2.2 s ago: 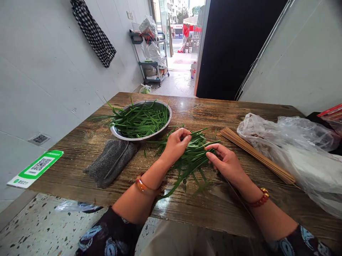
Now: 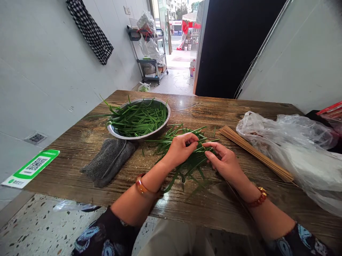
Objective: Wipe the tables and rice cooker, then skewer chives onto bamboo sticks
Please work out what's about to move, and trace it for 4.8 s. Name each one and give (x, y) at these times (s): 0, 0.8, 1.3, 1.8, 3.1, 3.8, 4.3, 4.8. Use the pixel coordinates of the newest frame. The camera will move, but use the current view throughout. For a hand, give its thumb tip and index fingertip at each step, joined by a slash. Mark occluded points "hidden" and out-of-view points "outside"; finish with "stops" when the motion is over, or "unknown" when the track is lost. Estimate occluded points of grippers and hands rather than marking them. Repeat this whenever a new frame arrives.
left hand: (198, 144)/(199, 144) (199, 145)/(202, 147) (195, 137)/(197, 140) (206, 148)/(209, 136) (189, 133)/(192, 133) (192, 143)/(193, 144) (186, 137)/(193, 129) (193, 143)/(193, 142)
right hand: (205, 152)/(202, 147) (206, 151)/(208, 135) (206, 150)/(206, 148) (208, 151)/(209, 146) (202, 155)/(205, 157) (202, 155)/(204, 157) (205, 151)/(204, 149) (204, 153)/(203, 152)

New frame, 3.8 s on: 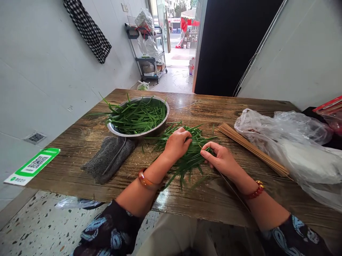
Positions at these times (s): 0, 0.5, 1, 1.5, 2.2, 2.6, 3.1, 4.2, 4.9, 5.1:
left hand: (190, 140)/(191, 141) (185, 135)/(191, 126) (192, 140)/(191, 139) (191, 138)/(196, 136) (198, 141)/(201, 141) (197, 140)/(198, 142) (197, 139)/(198, 139) (201, 144)/(203, 144) (192, 135)/(194, 138) (195, 138)/(197, 139)
right hand: (200, 152)/(202, 153) (203, 148)/(202, 146) (202, 149)/(202, 148) (204, 146)/(203, 144) (204, 147)/(201, 143) (204, 147)/(202, 143) (209, 143)/(206, 138) (209, 143)/(207, 142) (208, 144)/(205, 142) (205, 147)/(201, 144)

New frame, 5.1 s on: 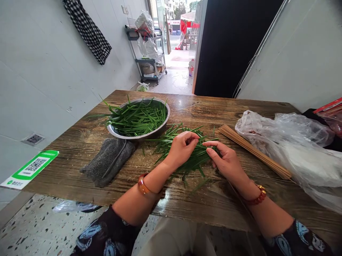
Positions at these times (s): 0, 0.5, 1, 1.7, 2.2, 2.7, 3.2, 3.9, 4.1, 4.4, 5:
left hand: (197, 141)/(199, 141) (199, 142)/(202, 143) (199, 142)/(203, 143) (199, 143)/(203, 143) (200, 143)/(202, 144) (202, 147)/(206, 149) (192, 139)/(195, 140) (181, 131)/(184, 132) (182, 130)/(185, 130) (180, 132)/(185, 130) (188, 140)/(189, 139)
right hand: (207, 149)/(203, 147) (206, 149)/(202, 145) (207, 150)/(202, 145) (207, 150)/(205, 136) (207, 150)/(205, 138) (207, 149)/(208, 135) (207, 148)/(208, 150) (206, 150)/(206, 152) (206, 150)/(206, 152) (204, 151)/(201, 151) (201, 154)/(198, 156)

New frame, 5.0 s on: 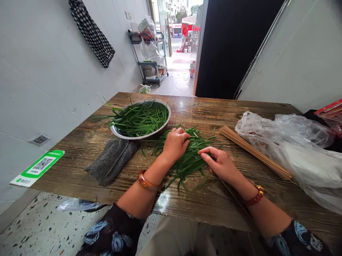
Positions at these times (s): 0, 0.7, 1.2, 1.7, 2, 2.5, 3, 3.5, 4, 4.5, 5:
left hand: (188, 141)/(190, 140) (186, 136)/(188, 139) (192, 141)/(195, 140) (195, 142)/(196, 144) (197, 142)/(199, 144) (200, 145)/(202, 145) (199, 145)/(202, 145) (199, 145)/(202, 145) (199, 146)/(203, 146) (200, 145)/(204, 147) (196, 153)/(196, 146)
right hand: (201, 154)/(198, 156) (205, 151)/(202, 152) (206, 149)/(203, 149) (206, 149)/(202, 148) (206, 150)/(202, 148) (206, 150)/(201, 147) (206, 149)/(204, 142) (207, 149)/(205, 140) (207, 149)/(205, 142) (207, 148)/(206, 146) (200, 159)/(201, 161)

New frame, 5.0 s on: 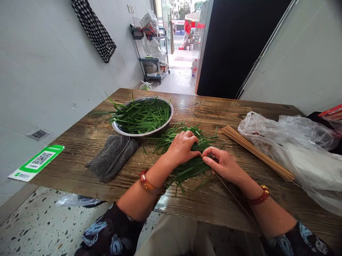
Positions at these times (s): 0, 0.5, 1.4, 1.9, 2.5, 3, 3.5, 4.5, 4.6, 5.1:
thin bamboo skewer: (228, 188) (227, 186) (226, 185) (226, 184) (227, 184) (232, 184) (234, 187) (239, 188) stops
small bunch of green chives: (191, 168) (191, 167) (190, 166) (190, 166) (191, 166) (195, 158) stops
left hand: (198, 152)/(198, 145) (189, 130)/(192, 133) (194, 143)/(192, 139) (190, 133)/(194, 133) (189, 132)/(194, 132) (188, 139)/(197, 136) (201, 141)/(202, 143) (203, 141)/(204, 143) (201, 141)/(203, 143) (204, 148)/(205, 149)
right hand: (202, 158)/(203, 160) (204, 156)/(205, 158) (204, 157)/(204, 158) (204, 156)/(205, 158) (205, 155)/(205, 156) (210, 148)/(209, 149) (209, 149)/(205, 147) stops

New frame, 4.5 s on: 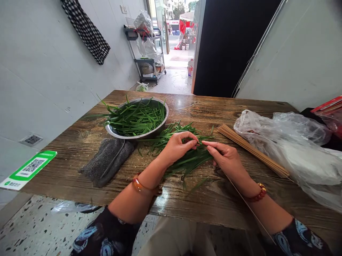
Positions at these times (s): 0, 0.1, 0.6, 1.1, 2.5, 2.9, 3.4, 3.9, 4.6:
thin bamboo skewer: (235, 188) (235, 188) (235, 188) (234, 188) (231, 185) (226, 181) (226, 178) (227, 178) (226, 175)
small bunch of green chives: (192, 158) (192, 158) (193, 158) (194, 154) (194, 157) (195, 157) (195, 156) (196, 156) (193, 148)
left hand: (198, 142)/(199, 144) (197, 142)/(199, 144) (200, 148)/(201, 150) (195, 141)/(197, 142) (198, 145)/(201, 144) (198, 144)/(202, 144) (198, 145)/(201, 145) (200, 147)/(205, 149) (202, 148)/(199, 148)
right hand: (207, 148)/(201, 145) (207, 149)/(201, 145) (206, 148)/(201, 145) (208, 146)/(204, 144) (206, 148)/(202, 146) (206, 148)/(206, 134) (206, 148)/(205, 141) stops

